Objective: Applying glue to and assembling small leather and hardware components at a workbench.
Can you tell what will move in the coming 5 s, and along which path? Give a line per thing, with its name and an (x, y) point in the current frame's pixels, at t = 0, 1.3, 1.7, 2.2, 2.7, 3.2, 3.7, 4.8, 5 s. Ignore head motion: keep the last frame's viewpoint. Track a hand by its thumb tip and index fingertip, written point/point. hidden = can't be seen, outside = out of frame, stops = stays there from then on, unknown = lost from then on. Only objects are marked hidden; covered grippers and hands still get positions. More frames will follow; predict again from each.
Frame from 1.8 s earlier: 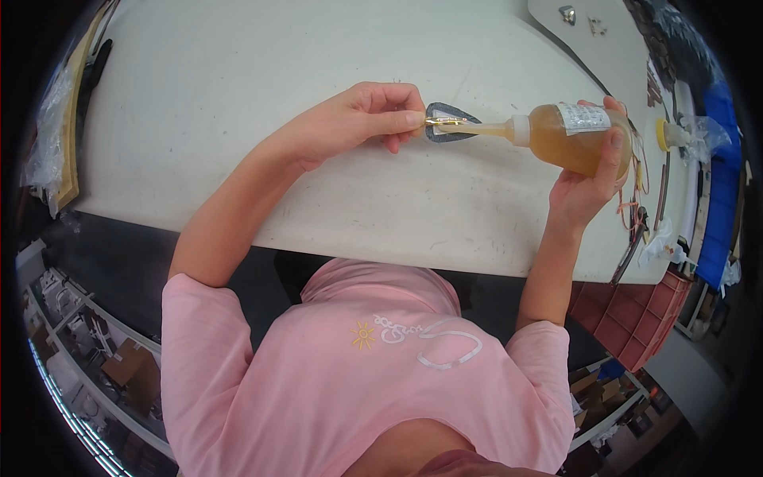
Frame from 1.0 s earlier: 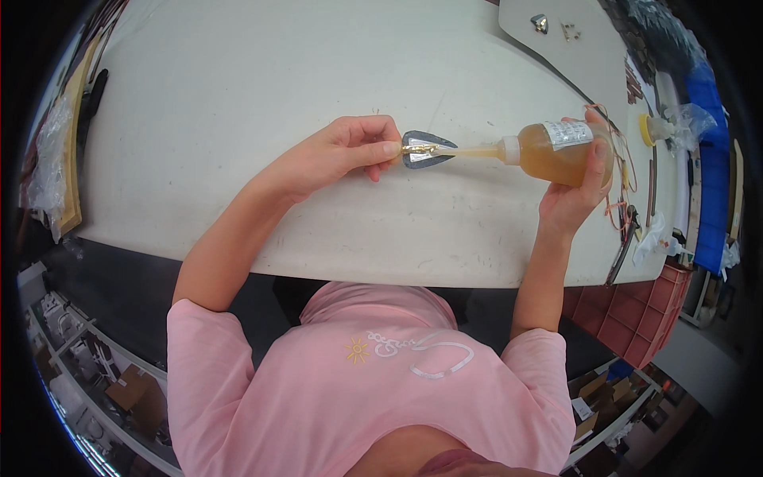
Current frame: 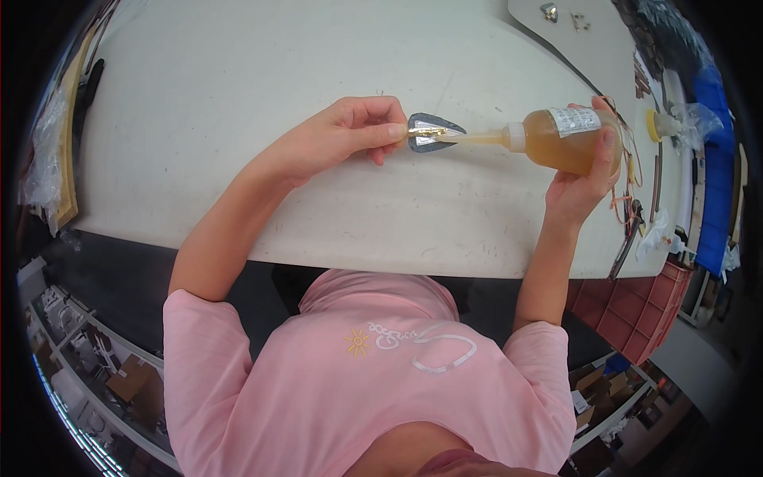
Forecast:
triangular metal ornament with gold stem: (433, 132) (420, 100) (436, 100) (432, 96) (439, 99) (445, 86) (452, 94) (448, 134) (448, 134)
squeeze bottle of amber glue: (565, 140) (612, 155) stops
small pink stick: hidden (582, 149) (494, 211) (491, 204) (434, 187) (407, 197) (404, 202) (461, 157) (454, 158)
left hand: (412, 129)/(396, 146) (387, 103)/(382, 116) (403, 110)/(402, 123) (396, 110)/(396, 126) (406, 119)/(407, 134) (412, 112)/(414, 125) (417, 121)/(420, 131) (423, 155)/(421, 165) unknown
right hand: (612, 131)/(600, 102) (568, 154)/(572, 153) (559, 159)/(559, 155) (485, 210)/(492, 205) (434, 193)/(422, 172) (412, 205)/(404, 186) (406, 208)/(413, 200) (452, 167)/(461, 170) (447, 170)/(455, 168)

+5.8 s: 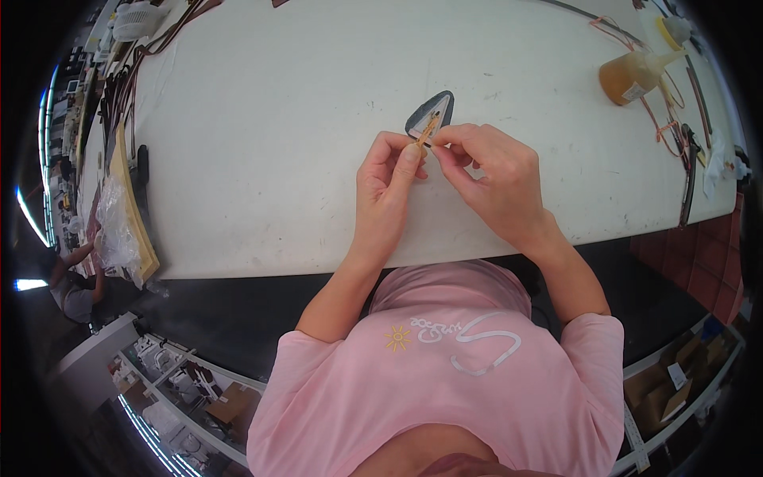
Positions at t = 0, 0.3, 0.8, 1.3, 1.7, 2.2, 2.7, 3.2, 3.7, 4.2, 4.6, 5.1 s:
triangular metal ornament with gold stem: (430, 117) (430, 112) (384, 52) outside outside stops
squeeze bottle of amber glue: (629, 76) (629, 76) (629, 76) (629, 76) (629, 76) (629, 76) (632, 74) (630, 56) (579, 20) (323, 249) (322, 257) (286, 251)
clear plastic bag: (118, 222) (118, 222) (118, 222) (118, 222) (118, 222) (118, 222) (118, 222) (121, 241) (156, 195) (252, 190) (237, 184) (223, 146)
left hand: (415, 146)/(420, 153) (414, 143)/(420, 150) (371, 73)/(382, 86) outside outside (519, 47)/(542, 38) (362, 465)/outside (122, 193)/(102, 186) (169, 231)/(159, 214) (252, 281)/(235, 273) (243, 246)/(249, 217) (221, 231)/(229, 225)
right hand: (446, 149)/(443, 141) (444, 146)/(441, 137) (511, 88)/(517, 84) (507, 70)/(508, 78) (500, 76)/(502, 82) (662, 108)/(657, 124) (613, 67)/(639, 65) (616, 48)/(648, 49) (563, 28)/(590, 6) (325, 263)/(313, 215) (307, 264)/(318, 239) (287, 270)/(286, 229)

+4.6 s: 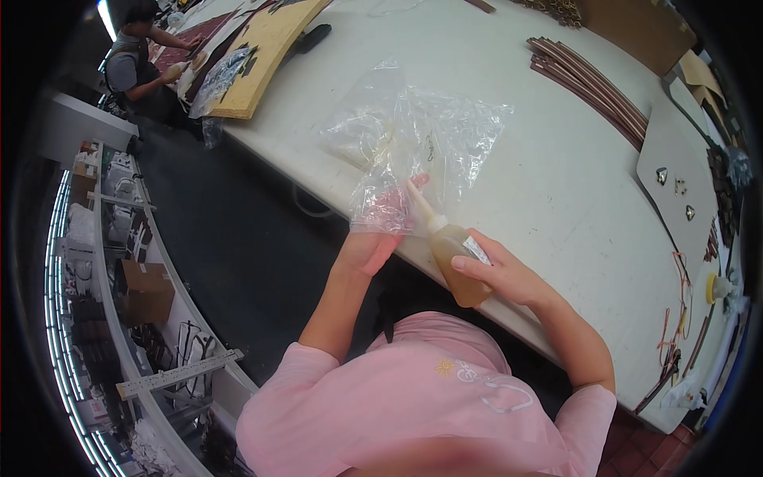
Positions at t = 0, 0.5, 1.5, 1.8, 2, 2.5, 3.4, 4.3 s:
squeeze bottle of amber glue: (461, 262) (430, 233) (479, 263) (534, 249) (546, 258) (526, 250) (577, 260) (544, 233)
clear plastic bag: (411, 145) (433, 111) (325, 90) (452, 115) (492, 95) (565, 97) (524, 81) (628, 134)
left hand: (397, 194)/(412, 178) (384, 164)/(395, 166) (323, 127)/(331, 121) (428, 142)/(451, 136) (480, 144)/(495, 133) (480, 167)/(491, 134) (497, 127)/(514, 126) (519, 134)/(530, 121)
right hand: (456, 259)/(455, 247) (422, 246)/(439, 218) (473, 273)/(476, 225) (535, 260)/(522, 211) (544, 267)/(531, 219) (523, 263)/(508, 212) (584, 280)/(550, 222) (532, 252)/(532, 200)

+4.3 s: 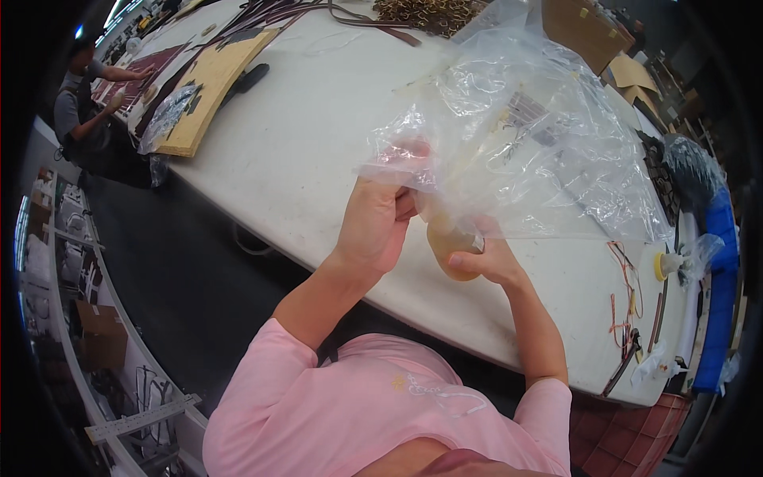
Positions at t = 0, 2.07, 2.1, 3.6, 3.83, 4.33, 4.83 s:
squeeze bottle of amber glue: (455, 242) (420, 284) (421, 281) (372, 269) (367, 268) (349, 262) (364, 257)
clear plastic bag: (519, 137) (372, 174) (372, 171) (319, 167) (316, 164) (311, 160) (325, 158)
left hand: (408, 154)/(419, 141) (333, 195)/(342, 192) (330, 201)/(339, 198) (315, 214)/(329, 204) (318, 207)/(327, 205) (294, 190)/(298, 195) (301, 187)/(302, 189)
right hand: (444, 260)/(443, 214) (416, 295)/(390, 271) (420, 287)/(392, 270) (358, 248)/(354, 264) (357, 240)/(348, 270) (337, 240)/(335, 249) (344, 252)/(346, 241)

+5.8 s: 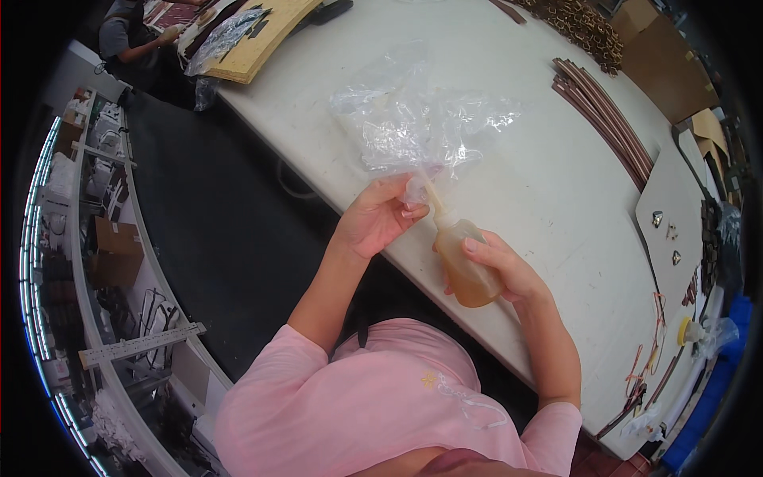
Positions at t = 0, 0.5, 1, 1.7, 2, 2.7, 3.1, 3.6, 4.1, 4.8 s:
squeeze bottle of amber glue: (469, 262) (427, 235) (452, 228) (527, 293) (515, 298) (522, 290) (609, 403) (616, 425) (634, 418) (640, 446)
clear plastic bag: (417, 122) (385, 111) (383, 105) (426, 118) (488, 133) (504, 109) (689, 214) (698, 367) (684, 394) (666, 400)
left hand: (397, 173)/(427, 164) (396, 146)/(408, 156) (387, 133)/(397, 134) (426, 174)/(450, 171) (478, 205)/(499, 189) (452, 176)/(466, 166) (661, 234)/(654, 243) (678, 380)/(676, 376) (669, 404)/(669, 397) (630, 260)/(635, 244)
right hand: (465, 240)/(439, 247) (402, 261)/(432, 206) (438, 243)/(463, 197) (532, 316)/(505, 255) (509, 317)/(489, 260) (506, 316)/(527, 266) (591, 423)/(615, 381) (634, 425)/(629, 415) (648, 420)/(643, 413) (648, 446)/(649, 451)

